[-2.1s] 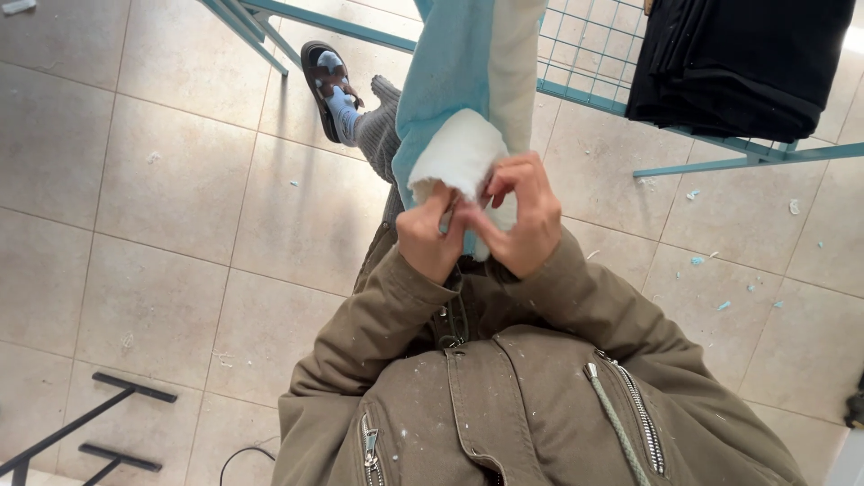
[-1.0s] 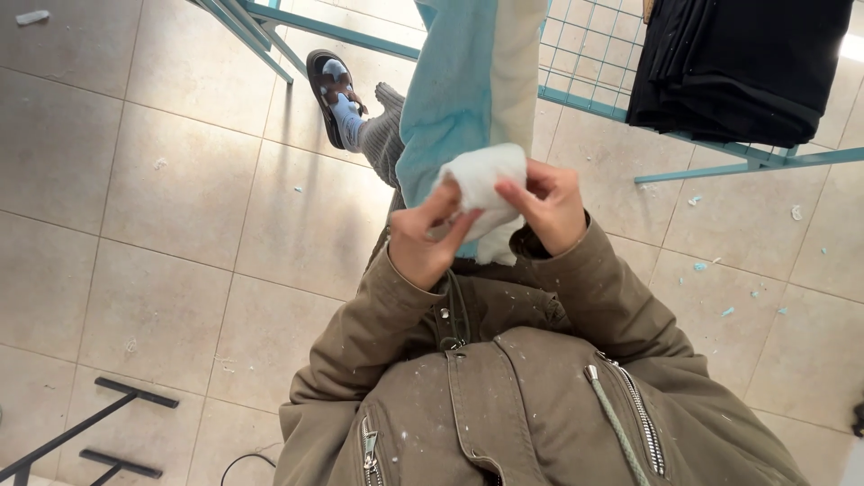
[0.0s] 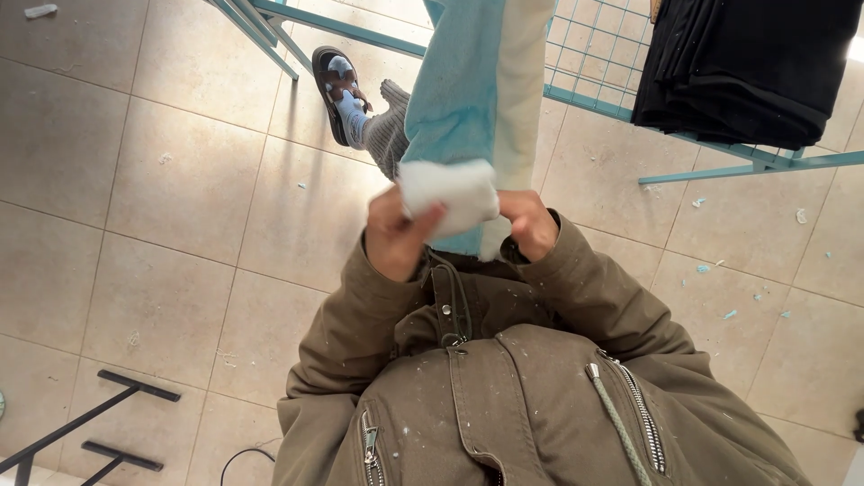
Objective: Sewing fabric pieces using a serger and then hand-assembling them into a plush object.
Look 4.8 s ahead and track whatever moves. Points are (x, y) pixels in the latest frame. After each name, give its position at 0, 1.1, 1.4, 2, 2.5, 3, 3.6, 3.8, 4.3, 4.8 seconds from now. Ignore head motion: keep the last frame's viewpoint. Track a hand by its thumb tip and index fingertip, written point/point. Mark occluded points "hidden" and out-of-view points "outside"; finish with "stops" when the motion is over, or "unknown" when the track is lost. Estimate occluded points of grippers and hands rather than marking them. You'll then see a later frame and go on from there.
white fleece cuff: (450, 193) (452, 184) (459, 196) (495, 215) (486, 193) (495, 217) (514, 227) (522, 209) (532, 207) (539, 202)
left hand: (440, 208)/(448, 197) (434, 192)/(438, 158) (445, 188)/(453, 163) (489, 280)/(479, 266) (459, 256)/(468, 239) (448, 229)/(458, 214) (473, 236)/(493, 218) (473, 245)/(486, 225) (483, 253)/(476, 251) (514, 263)/(517, 242)
right hand: (526, 219)/(468, 204) (492, 240)/(501, 219) (494, 255)/(493, 231) (508, 221)/(479, 188) (543, 176)/(508, 185) (531, 180)/(495, 180) (549, 199)/(500, 211) (597, 218)/(512, 165) (588, 205)/(556, 164) (581, 216)/(543, 169)

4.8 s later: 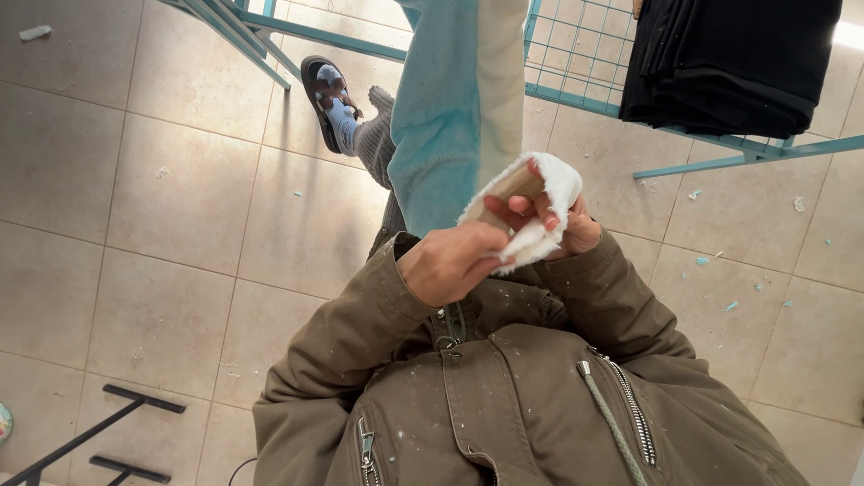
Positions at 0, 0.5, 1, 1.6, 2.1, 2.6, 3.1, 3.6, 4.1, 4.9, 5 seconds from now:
white fleece cuff: (524, 203) (526, 212) (520, 204) (514, 222) (505, 226) (507, 223) (505, 221) (477, 226) (501, 204) (489, 227) (491, 228)
left hand: (501, 265)/(503, 244) (484, 261)/(497, 245) (471, 256)/(480, 249) (490, 217)/(482, 197) (482, 207)/(478, 203) (486, 214)/(476, 203) (476, 204)/(471, 204) (432, 184)/(423, 183) (435, 190)/(427, 192) (457, 200)/(443, 178) (470, 211)/(458, 196)
right hand: (567, 215)/(527, 170) (575, 204)/(542, 181) (563, 159)/(496, 157) (540, 187)/(491, 210) (540, 182)/(500, 218) (530, 180)/(511, 233) (534, 180)/(514, 223) (501, 223)/(482, 225) (543, 178)/(514, 215) (529, 177)/(492, 202) (526, 181)/(494, 210)

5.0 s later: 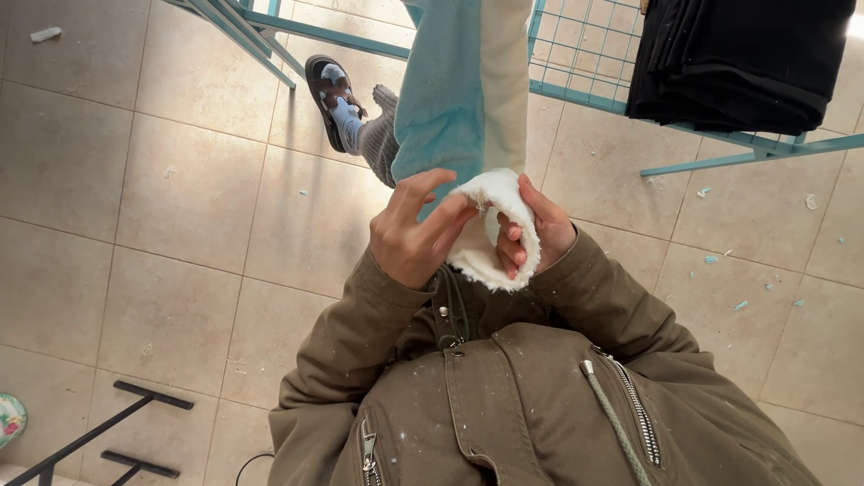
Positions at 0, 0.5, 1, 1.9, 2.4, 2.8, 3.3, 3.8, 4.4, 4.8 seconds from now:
white fleece cuff: (494, 227) (489, 229) (511, 225) (490, 310) (494, 274) (553, 261) (565, 246) (586, 240) (621, 222) (646, 197)
blue and cream plush garment: (467, 89) (467, 89) (467, 89) (467, 89) (467, 89) (467, 89) (467, 89) (467, 89) (505, 90) (549, 3)
left hand: (473, 209)/(460, 195) (451, 197)/(445, 184) (485, 308)/(480, 245) (478, 288)/(479, 291) (489, 255)/(508, 264) (540, 262)/(553, 243) (563, 255)/(565, 225) (567, 236)/(577, 198) (513, 210)/(533, 211) (574, 159)/(581, 148)
right hand: (530, 179)/(498, 208) (526, 196)/(489, 209) (555, 209)/(519, 211) (515, 322)/(525, 325) (558, 211)/(538, 216) (553, 271)/(547, 256) (539, 238)/(521, 226) (562, 259)/(569, 224) (657, 222)/(614, 196) (633, 185)/(629, 169)

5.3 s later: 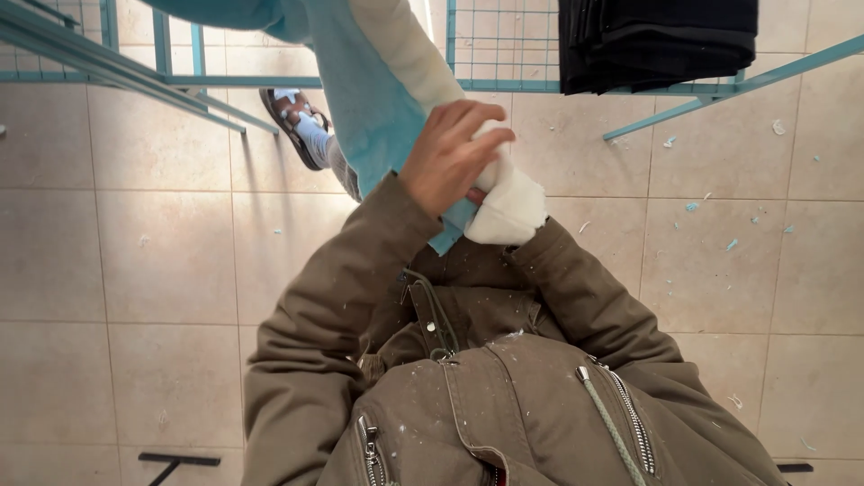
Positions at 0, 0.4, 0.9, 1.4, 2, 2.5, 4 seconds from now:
white fleece cuff: (510, 205) (502, 221) (426, 211) (450, 217) (481, 199) (481, 202) (478, 187)
blue and cream plush garment: (381, 78) (397, 98) (369, 83) (365, 87) (369, 67) (369, 71) (376, 74)
left hand: (496, 154)/(508, 137) (477, 245)/(466, 232) (374, 188)/(379, 189) (452, 212)/(450, 208) (466, 204)/(480, 192) (485, 232)/(491, 204) (453, 201)/(444, 194)
right hand: (461, 199)/(489, 146) (470, 220)/(464, 212) (493, 234)/(482, 245) (491, 226)/(493, 196) (551, 187)/(566, 180) (508, 203)/(504, 188) (491, 211)/(486, 202)

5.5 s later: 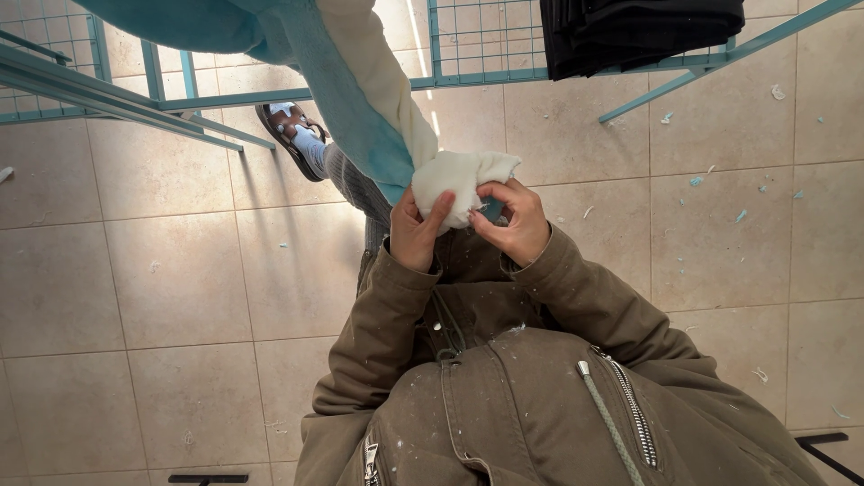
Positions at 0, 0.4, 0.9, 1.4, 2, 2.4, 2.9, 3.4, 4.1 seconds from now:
white fleece cuff: (454, 185) (443, 186) (455, 190) (445, 186) (474, 181) (576, 255) (777, 143) (531, 198) (451, 282)
blue and cream plush garment: (348, 78) (348, 72) (348, 73) (340, 71) (345, 72) (324, 58) outside (371, 4) (384, 90)
left hand: (451, 199)/(446, 177) (441, 208)/(433, 177) (453, 211)/(444, 186) (455, 202)/(440, 177) (439, 203)/(439, 170) (279, 28)/outside outside (512, 297)/(539, 217) (401, 285)/(383, 279)
right hand: (471, 219)/(475, 198) (497, 199)/(494, 176) (481, 202)/(476, 181) (475, 197)/(469, 187) (487, 212)/(489, 186) (640, 276)/(640, 280) (827, 190)/(819, 188) (541, 254)/(521, 247) (503, 264)/(477, 267)

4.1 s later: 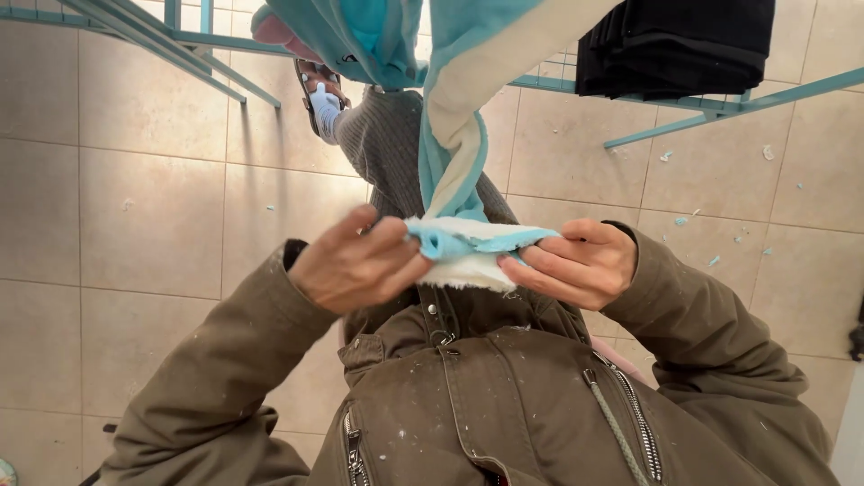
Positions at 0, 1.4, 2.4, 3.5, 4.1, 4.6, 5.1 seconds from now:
white fleece cuff: (475, 265) (415, 248) (405, 235) (400, 244) (408, 234) (407, 235) (393, 242)
blue and cream plush garment: (452, 61) (429, 90) (424, 79) (419, 92) (419, 92) (415, 95) (398, 95)
left hand: (422, 259)/(406, 250) (406, 268)/(423, 248) (398, 266)/(408, 248) (383, 294)/(400, 283) (389, 280)/(400, 257) (398, 267)/(396, 243) (386, 282)/(378, 247)
right hand: (531, 256)/(507, 253) (460, 276)/(450, 239) (438, 247)/(428, 234) (451, 273)/(431, 277) (426, 291)/(418, 256) (434, 262)/(422, 237) (418, 256)/(415, 245)

